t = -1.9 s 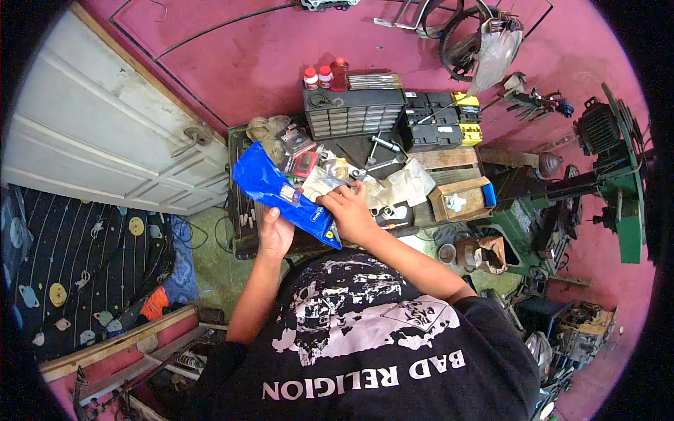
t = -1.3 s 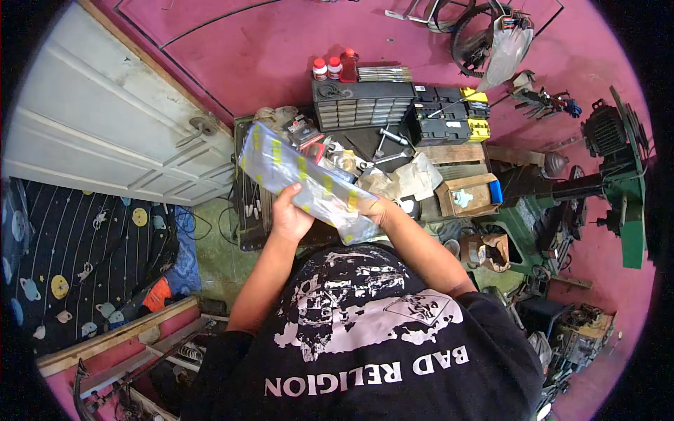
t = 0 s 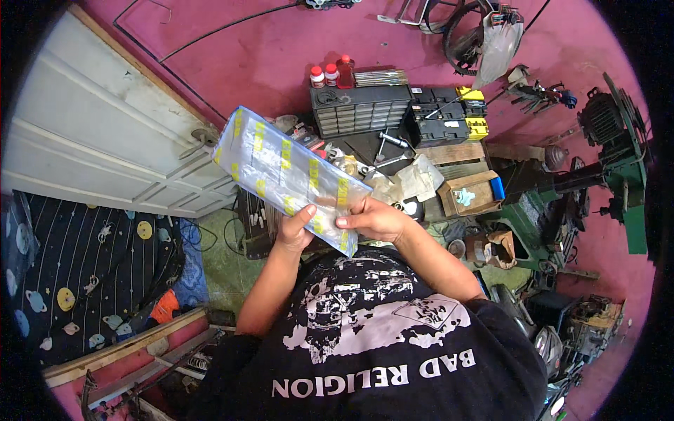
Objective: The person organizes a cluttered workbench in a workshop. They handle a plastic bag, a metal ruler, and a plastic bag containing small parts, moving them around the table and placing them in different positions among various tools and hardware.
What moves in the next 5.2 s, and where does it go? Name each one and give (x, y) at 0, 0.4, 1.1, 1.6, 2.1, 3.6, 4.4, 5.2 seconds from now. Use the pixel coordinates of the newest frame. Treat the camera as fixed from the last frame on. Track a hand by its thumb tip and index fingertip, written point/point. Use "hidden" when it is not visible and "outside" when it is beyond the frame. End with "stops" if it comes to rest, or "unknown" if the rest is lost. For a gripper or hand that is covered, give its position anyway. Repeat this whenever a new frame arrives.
blue and clear plastic bag with yellow print: (290, 177) (282, 171) (286, 184) (287, 188) (293, 190) (287, 205) (287, 199) (271, 205)
left hand: (310, 209)/(314, 177) (311, 208)/(312, 161) (222, 193)/(262, 139) (280, 189)/(307, 171) (280, 185)/(298, 176) (269, 244)/(264, 163) (244, 197)/(251, 168) (212, 216)/(227, 169)
right hand: (337, 218)/(321, 209) (338, 202)/(319, 193) (346, 213)/(322, 194) (358, 196)/(329, 191) (363, 209)/(327, 204) (371, 201)/(331, 201) (374, 214)/(328, 200) (335, 218)/(326, 215)

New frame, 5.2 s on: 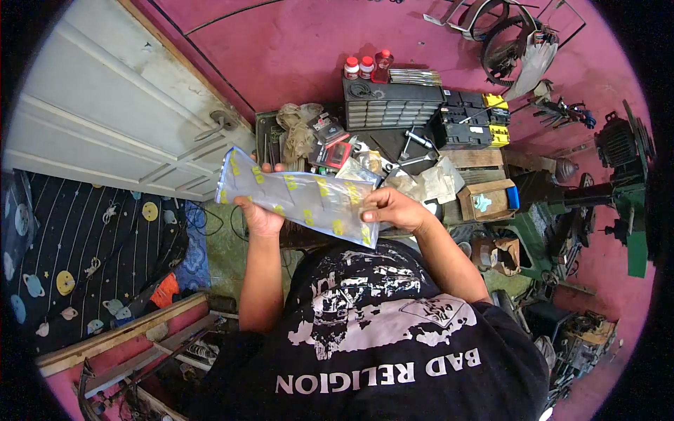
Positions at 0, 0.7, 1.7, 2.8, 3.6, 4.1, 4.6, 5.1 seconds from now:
blue and clear plastic bag with yellow print: (300, 198) (354, 214) (365, 216) (374, 216) (384, 219) (401, 217) (393, 216) (386, 214)
thin metal rod with white end: hidden (276, 174) (274, 175) (420, 220) (414, 205) (386, 206) hidden hidden
left hand: (236, 207)/(253, 156) (277, 211)/(277, 198) (280, 220)/(270, 220) (375, 221)/(375, 216) (375, 207)/(377, 197) (383, 209)/(382, 207) (376, 214)/(372, 210) (355, 209)/(352, 206)
right hand: (365, 217)/(354, 212) (391, 222)/(394, 219) (281, 213)/(277, 209) (448, 219)/(461, 213) (439, 202)/(449, 194) (394, 214)/(393, 203) (398, 222)/(397, 215) (405, 212)/(401, 207)

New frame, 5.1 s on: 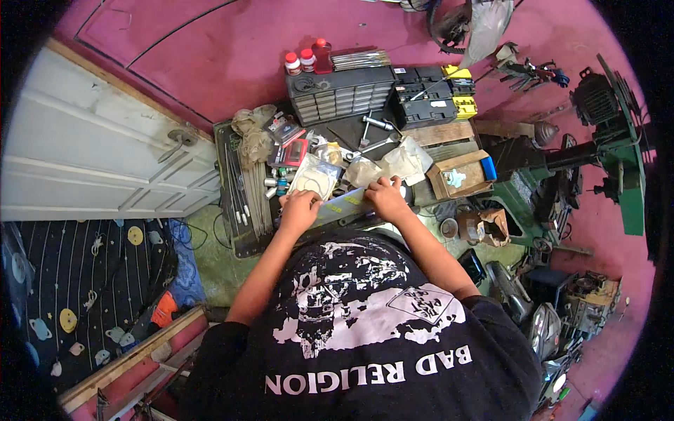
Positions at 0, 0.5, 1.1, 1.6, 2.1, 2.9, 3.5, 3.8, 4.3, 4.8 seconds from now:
blue and clear plastic bag with yellow print: (339, 208) (297, 219) (297, 219) (297, 219) (337, 205) (377, 198) (368, 198) (355, 199) (342, 201) (312, 205)
thin metal rod with white end: (236, 189) (236, 189) (237, 187) (227, 194) (369, 188) (365, 193) hidden hidden hidden hidden
left hand: (321, 205)/(317, 202) (251, 220)/(244, 214) (252, 225)/(247, 226) (247, 231)/(230, 215) (328, 206)/(328, 199) (354, 200)/(352, 198) (352, 202)/(349, 199) (340, 211)/(337, 207) (328, 208)/(324, 204) (304, 206)/(301, 203)
right hand: (373, 199)/(369, 195) (329, 191)/(324, 178) (259, 224)/(250, 222) (243, 220)/(238, 215) (416, 170)/(407, 173) (378, 190)/(374, 189) (375, 191)/(373, 189) (366, 196)/(361, 192) (366, 206)/(362, 195) (371, 196)/(369, 190)

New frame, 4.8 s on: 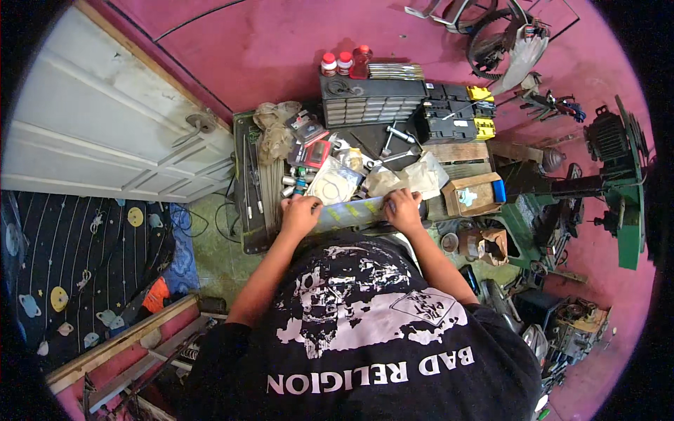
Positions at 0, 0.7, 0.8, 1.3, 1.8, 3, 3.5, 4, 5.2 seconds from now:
blue and clear plastic bag with yellow print: (348, 214) (301, 210) (301, 210) (301, 210) (301, 210) (409, 205) (396, 210) (379, 213) (364, 222)
thin metal rod with white end: (254, 175) (254, 175) (254, 175) (251, 172) (300, 202) (415, 200) (369, 203) hidden hidden
left hand: (320, 208)/(318, 205) (264, 206)/(261, 209) (266, 204)/(261, 210) (264, 210)/(254, 208) (290, 213)/(290, 204) (369, 205)/(375, 199) (356, 212)/(354, 205) (357, 213)/(351, 206) (350, 213)/(344, 211)
right hand: (387, 206)/(386, 199) (270, 206)/(266, 201) (268, 205)/(268, 202) (260, 204)/(260, 202) (323, 204)/(323, 192) (436, 192)/(444, 184) (380, 202)/(380, 194) (379, 209)/(377, 202) (380, 221)/(376, 210)

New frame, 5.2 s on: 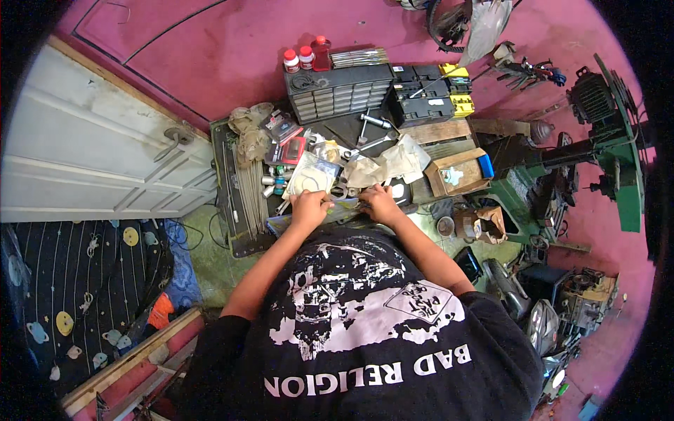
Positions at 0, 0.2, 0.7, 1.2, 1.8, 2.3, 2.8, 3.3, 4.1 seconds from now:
blue and clear plastic bag with yellow print: (337, 210) (337, 211) (336, 213) (337, 213) (336, 214) (335, 217) (333, 214) (332, 212) (299, 224)
left hand: (333, 206)/(326, 204) (332, 207)/(326, 204) (330, 211)/(325, 209) (330, 208)/(324, 208) (330, 210)/(325, 209) (329, 211)/(323, 211) (327, 210)/(323, 210) (327, 208)/(322, 209) (245, 215)/(235, 212)
right hand: (365, 211)/(359, 200) (367, 207)/(361, 199) (365, 203)/(356, 196) (364, 211)/(356, 198) (361, 214)/(350, 207) (363, 209)/(358, 203) (359, 208)/(362, 201) (361, 208)/(365, 199) (278, 211)/(273, 207)

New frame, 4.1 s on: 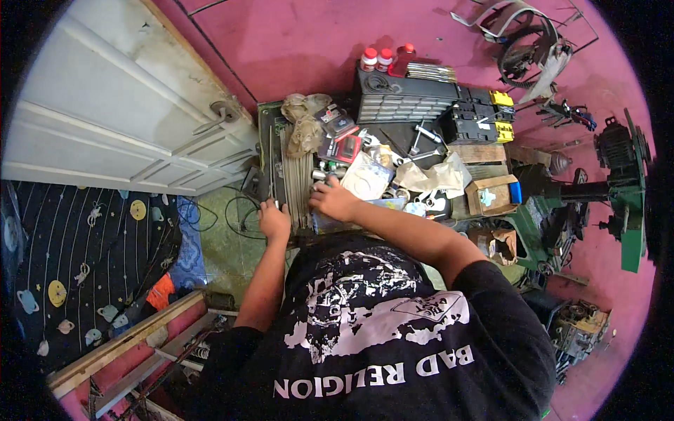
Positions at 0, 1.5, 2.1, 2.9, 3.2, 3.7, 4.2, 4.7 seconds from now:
blue and clear plastic bag with yellow print: (342, 223) (369, 213) (373, 218) (371, 217) (372, 216) (374, 215) (378, 218) (369, 215)
thin metal rod with white end: (272, 168) (429, 201) (414, 201) (417, 200) (422, 202) (410, 201) (386, 205) hidden
left hand: (283, 205)/(272, 201) (397, 208)/(399, 204) (388, 206)/(385, 201) (383, 204)/(379, 202) (382, 204)/(379, 202) (388, 209)/(383, 204) (387, 207)/(383, 203) (381, 210)/(378, 203)
right hand: (323, 207)/(316, 202) (459, 199)/(461, 194) (441, 195)/(443, 191) (450, 188)/(457, 183) (453, 192)/(460, 187) (440, 190)/(446, 187) (399, 206)/(403, 196) (394, 213)/(394, 204)

